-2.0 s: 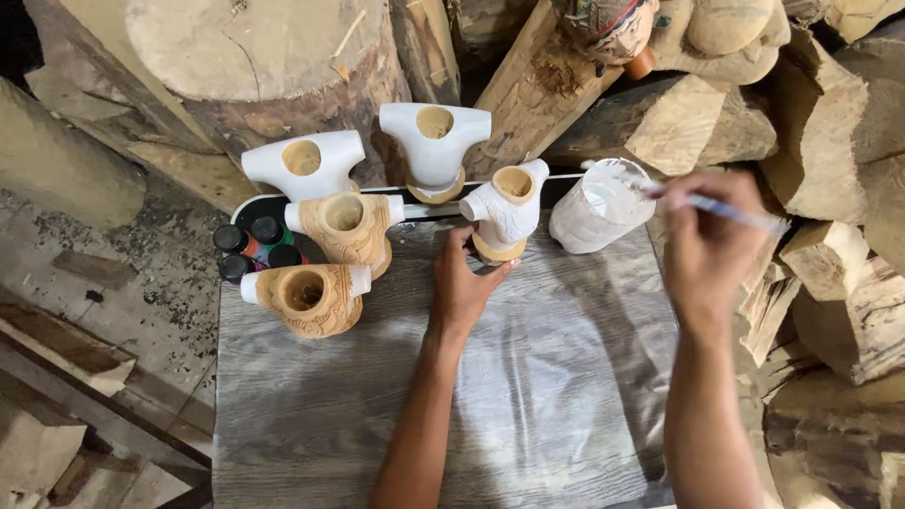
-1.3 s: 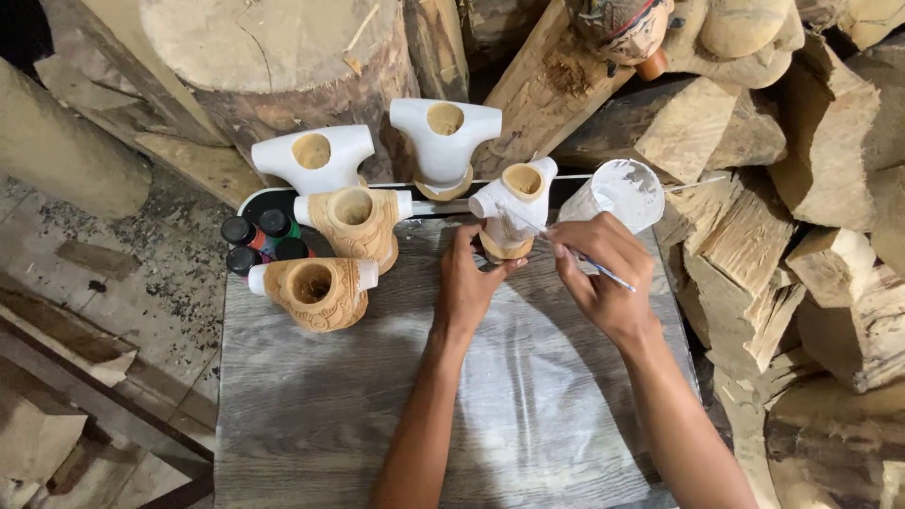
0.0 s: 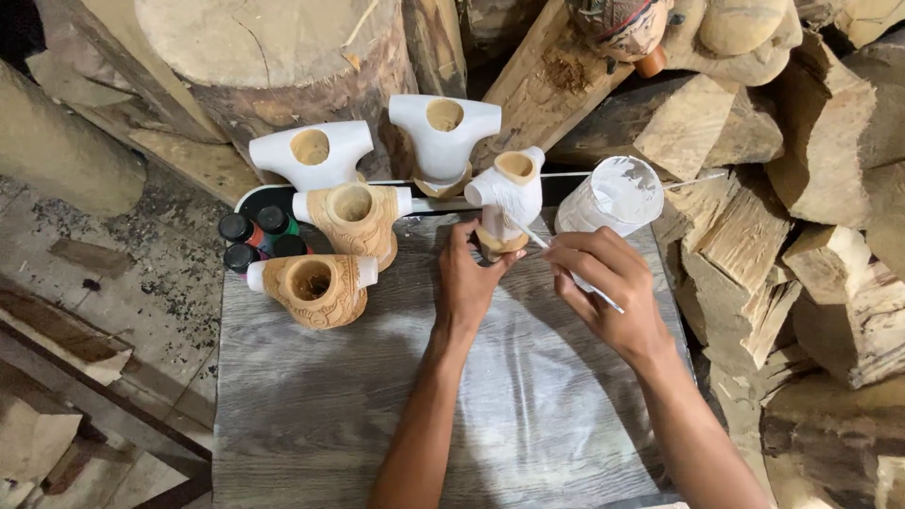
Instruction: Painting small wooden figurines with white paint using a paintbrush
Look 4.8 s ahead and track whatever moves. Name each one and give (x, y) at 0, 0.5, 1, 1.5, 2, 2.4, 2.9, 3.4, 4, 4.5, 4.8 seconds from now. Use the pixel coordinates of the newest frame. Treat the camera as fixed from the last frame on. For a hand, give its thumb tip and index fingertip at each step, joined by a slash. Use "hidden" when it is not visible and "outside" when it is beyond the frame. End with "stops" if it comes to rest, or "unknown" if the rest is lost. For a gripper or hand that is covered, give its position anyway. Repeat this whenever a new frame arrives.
thin paintbrush: (561, 263) (558, 251) (564, 258) (561, 246) (561, 249) (554, 245) (554, 240) (567, 228) (566, 220) (556, 235) (559, 237)
right hand: (552, 259)/(542, 263) (549, 246)/(540, 254) (543, 243)/(537, 254) (539, 236)/(538, 242) (540, 232)/(536, 245) (537, 236)/(531, 247) (538, 235)/(539, 247) (544, 214)/(533, 223) (540, 211)/(532, 218) (535, 228)/(534, 239) (537, 229)/(537, 242)

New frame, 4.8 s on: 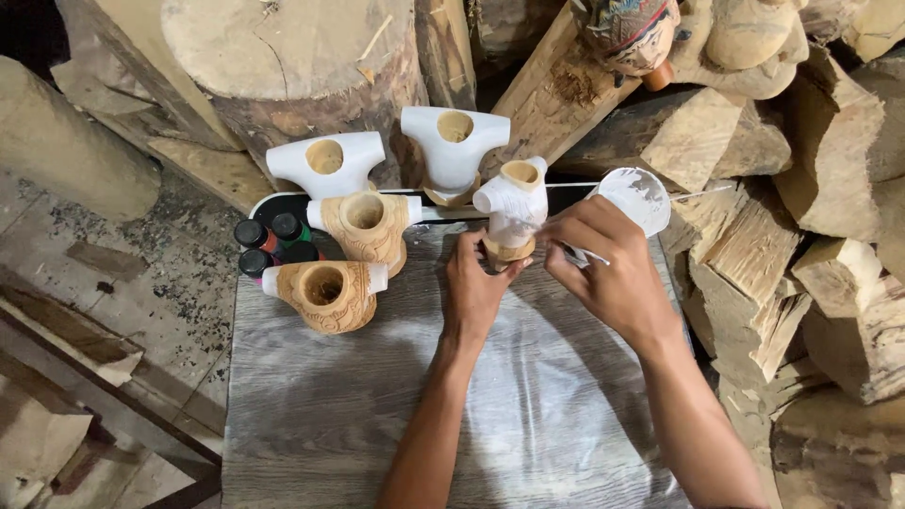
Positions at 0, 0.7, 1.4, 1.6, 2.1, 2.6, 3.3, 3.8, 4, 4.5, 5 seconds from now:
thin paintbrush: (567, 246) (568, 254) (570, 252) (567, 255) (561, 251) (561, 253) (687, 197) (648, 189) (703, 185) (670, 189) (691, 191)
left hand: (529, 262)/(482, 230) (529, 263)/(481, 232) (529, 260)/(481, 232) (527, 261)/(480, 233) (528, 261)/(481, 231) (526, 262)/(480, 233) (527, 268)/(493, 234) (532, 273)/(500, 239) stops
right hand: (546, 238)/(545, 250) (560, 251)/(554, 262) (550, 246)/(549, 257) (552, 249)/(552, 260) (552, 242)/(545, 255) (550, 247)/(544, 258) (668, 204)/(665, 205) (628, 200)/(626, 199) (683, 186)/(681, 189) (659, 190)/(654, 183) (693, 204)/(684, 194)

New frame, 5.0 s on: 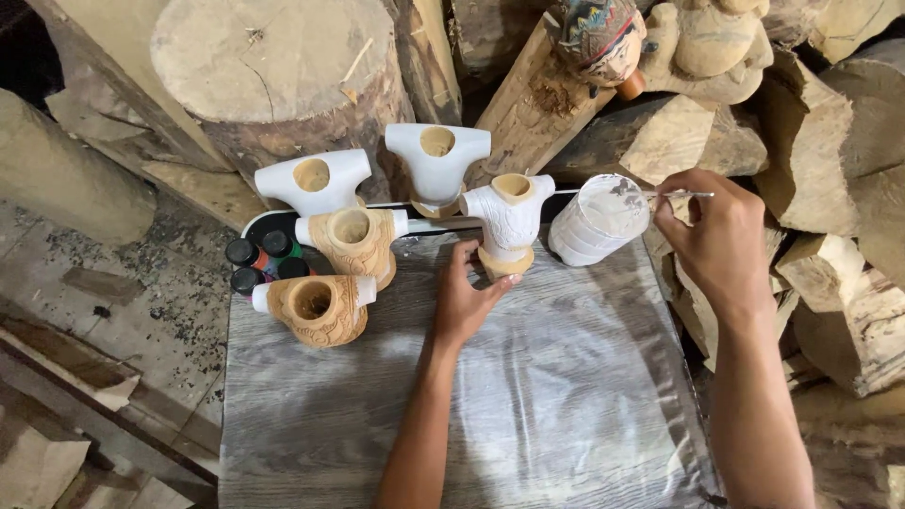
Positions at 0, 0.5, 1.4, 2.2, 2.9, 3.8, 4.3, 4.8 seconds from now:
thin paintbrush: (665, 194) (643, 292) (554, 293) (567, 276) (541, 294) (579, 281) (580, 284) (568, 290)
right hand: (667, 206)/(658, 197) (630, 269)/(641, 284) (542, 286)/(543, 286) (565, 274)/(565, 274) (532, 293)/(536, 301) (574, 280)/(573, 281) (575, 282)/(573, 281) (560, 288)/(560, 287)

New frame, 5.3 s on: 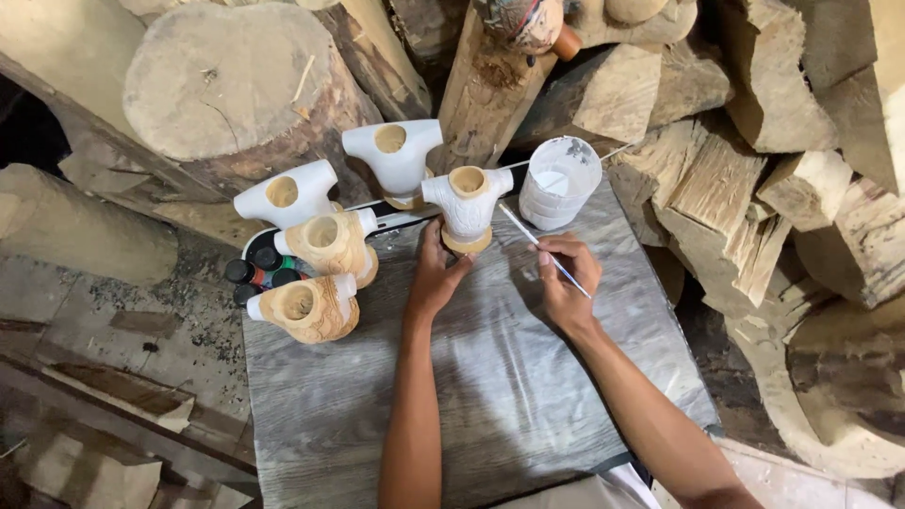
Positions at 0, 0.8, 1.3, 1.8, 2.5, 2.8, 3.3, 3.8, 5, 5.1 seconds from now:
thin paintbrush: (544, 250) (533, 248) (536, 256) (623, 226) (560, 156) (629, 136) (580, 222) (555, 168) (539, 224) (535, 230)
right hand: (541, 251)/(542, 247) (527, 249)/(527, 245) (528, 252)/(527, 252) (599, 211)/(603, 209) (553, 173)/(557, 181) (614, 129)/(605, 135) (563, 214)/(565, 215) (554, 183)/(555, 194) (530, 220)/(536, 222) (524, 226)/(532, 230)

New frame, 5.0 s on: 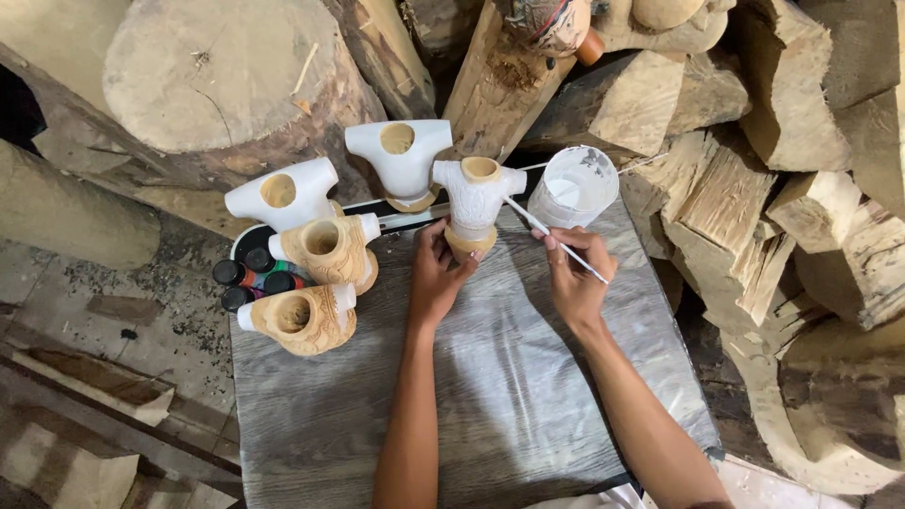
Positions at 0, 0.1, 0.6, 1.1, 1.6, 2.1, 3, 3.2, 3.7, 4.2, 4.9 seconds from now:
thin paintbrush: (554, 239) (550, 245) (548, 250) (550, 248) (551, 245) (558, 242) (560, 239) (558, 243) (554, 257) (525, 269) (550, 257)
right hand: (545, 234)/(551, 236) (539, 240)/(546, 244) (536, 244)/(540, 246) (539, 245)/(543, 246) (541, 240)/(545, 243) (547, 237)/(550, 239) (554, 235)/(558, 239) (551, 237)/(553, 239) (534, 250)/(538, 254) (518, 267)/(521, 269) (542, 249)/(543, 253)

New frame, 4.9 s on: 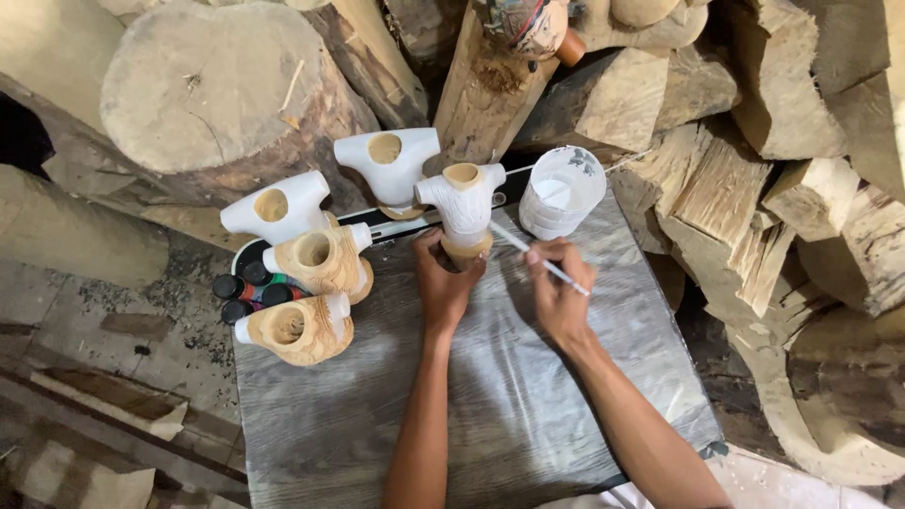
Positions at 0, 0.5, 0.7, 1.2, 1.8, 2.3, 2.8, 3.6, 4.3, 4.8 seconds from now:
thin paintbrush: (539, 259) (530, 269) (531, 266) (542, 255) (599, 179) (580, 147) (570, 162) (608, 174) (607, 162) (614, 150)
left hand: (487, 259)/(442, 235) (485, 260)/(444, 233) (483, 260)/(444, 234) (480, 269)/(449, 233) (477, 274)/(446, 227) (477, 276)/(446, 227) (479, 273)/(446, 226) (478, 273)/(447, 228) (477, 276)/(445, 228) (470, 268)/(445, 228)
right hand: (530, 251)/(532, 255) (516, 260)/(519, 265) (518, 259)/(522, 265) (533, 249)/(535, 253) (579, 197)/(582, 188) (563, 159)/(555, 167) (559, 177)/(553, 179) (584, 169)/(582, 169) (601, 169)/(590, 164) (607, 144)/(621, 155)

